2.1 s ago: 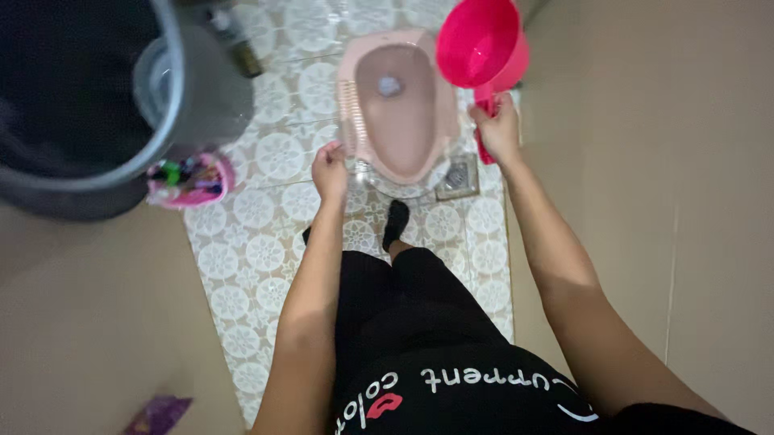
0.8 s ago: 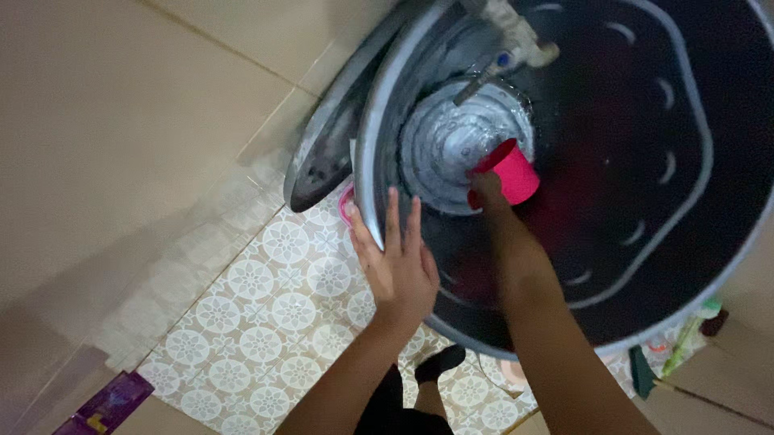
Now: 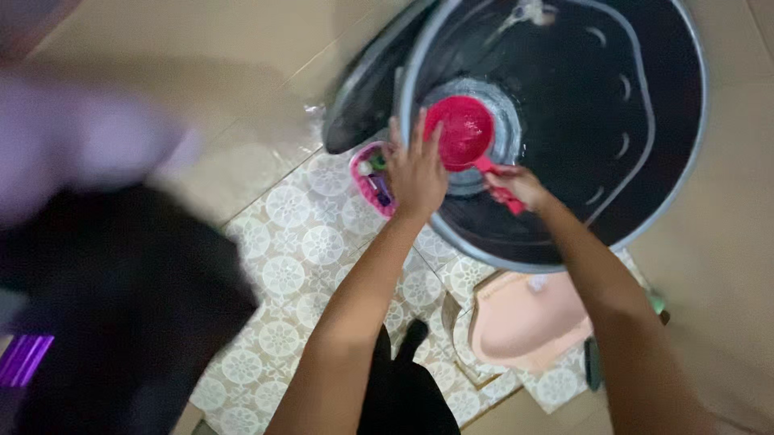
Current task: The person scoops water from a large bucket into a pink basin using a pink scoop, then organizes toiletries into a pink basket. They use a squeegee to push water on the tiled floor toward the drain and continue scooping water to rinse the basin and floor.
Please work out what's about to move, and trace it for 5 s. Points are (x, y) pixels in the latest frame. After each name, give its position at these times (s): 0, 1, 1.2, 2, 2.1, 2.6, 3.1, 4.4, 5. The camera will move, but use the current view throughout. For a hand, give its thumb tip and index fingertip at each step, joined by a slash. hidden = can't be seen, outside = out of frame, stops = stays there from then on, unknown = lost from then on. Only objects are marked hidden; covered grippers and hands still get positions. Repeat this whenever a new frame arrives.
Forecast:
pink plastic water scoop: (464, 139) (312, 408) outside (150, 428) (158, 425) (249, 369) (135, 365) outside outside
left hand: (441, 163)/(435, 121) outside outside outside outside outside outside outside outside
right hand: (489, 177)/(485, 177) outside outside outside outside (232, 418)/(237, 418) outside outside outside

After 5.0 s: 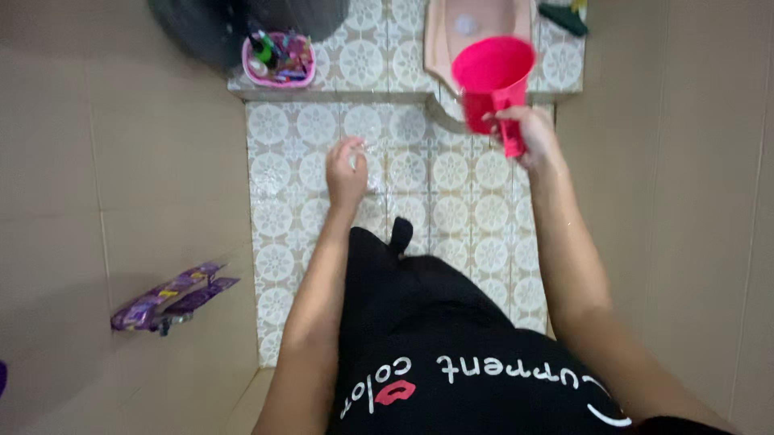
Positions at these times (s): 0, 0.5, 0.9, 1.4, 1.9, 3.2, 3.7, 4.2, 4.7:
pink plastic water scoop: (493, 85) outside outside outside outside outside hidden hidden hidden
green floor squeegee with yellow grip: (565, 18) (565, 18) (565, 18) (565, 18) (565, 18) outside (383, 123) (303, 118) (430, 127)
left hand: (359, 155)/(360, 141) (350, 47)/(344, 29) outside outside outside (503, 38)/(494, 28) (377, 154)/(367, 150) (330, 185)/(321, 182) (347, 173)/(341, 168)
right hand: (503, 114)/(497, 113) outside outside outside outside outside (407, 115)/(402, 114) (324, 116)/(309, 111) (454, 129)/(445, 124)

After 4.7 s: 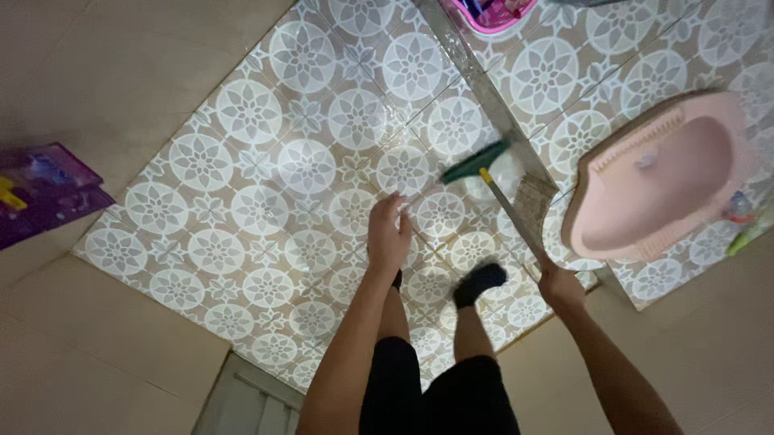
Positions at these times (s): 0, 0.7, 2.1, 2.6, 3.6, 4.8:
green floor squeegee with yellow grip: (518, 224) (419, 146) (486, 296) (368, 207) (430, 154) (510, 330)
left hand: (404, 213)/(404, 198) (365, 277)/(360, 264) (318, 382)/(311, 374) (320, 355)/(315, 344) (390, 297)/(388, 282) (421, 372)/(425, 359)
right hand: (544, 268)/(538, 249) (443, 184)/(435, 165) (503, 325)/(494, 309) (388, 238)/(385, 229) (444, 187)/(439, 165) (510, 380)/(514, 360)

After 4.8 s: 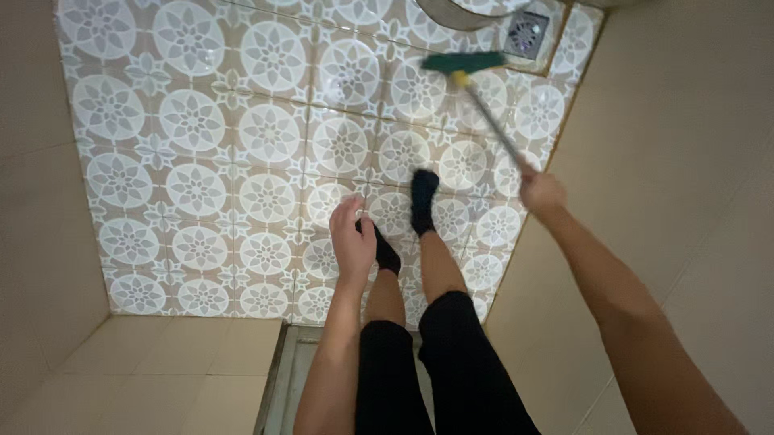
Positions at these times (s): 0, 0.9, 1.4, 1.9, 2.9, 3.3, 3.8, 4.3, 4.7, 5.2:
green floor squeegee with yellow grip: (498, 130) (558, 175) (569, 110) (559, 154) (601, 101) outside outside outside outside outside
left hand: (365, 215)/(361, 199) (497, 185)/(498, 166) (511, 187)/(515, 169) (539, 167)/(540, 150) (490, 154)/(486, 139) (545, 20)/outside outside outside outside (395, 298)/(308, 289)
right hand: (525, 179)/(518, 156) (578, 226)/(578, 219) (579, 151)/(578, 139) (574, 194)/(570, 177) (633, 120)/(609, 101) outside outside outside outside (655, 55)/outside

